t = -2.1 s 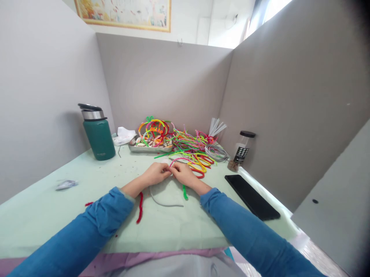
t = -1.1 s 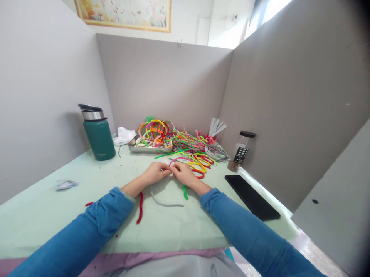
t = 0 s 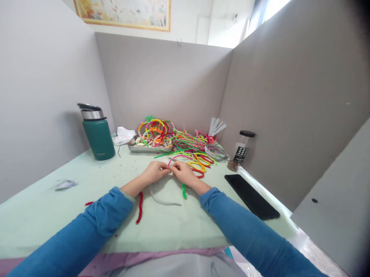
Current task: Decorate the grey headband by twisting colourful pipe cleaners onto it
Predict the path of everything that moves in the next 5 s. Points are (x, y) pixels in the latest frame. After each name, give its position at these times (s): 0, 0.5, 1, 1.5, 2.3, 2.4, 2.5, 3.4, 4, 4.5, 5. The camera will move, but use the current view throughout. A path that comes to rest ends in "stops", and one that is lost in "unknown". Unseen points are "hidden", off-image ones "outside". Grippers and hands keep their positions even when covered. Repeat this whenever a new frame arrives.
pink pipe cleaner: (169, 162) (169, 162) (169, 162) (168, 163) (170, 165) (170, 165) (170, 165) (169, 171) stops

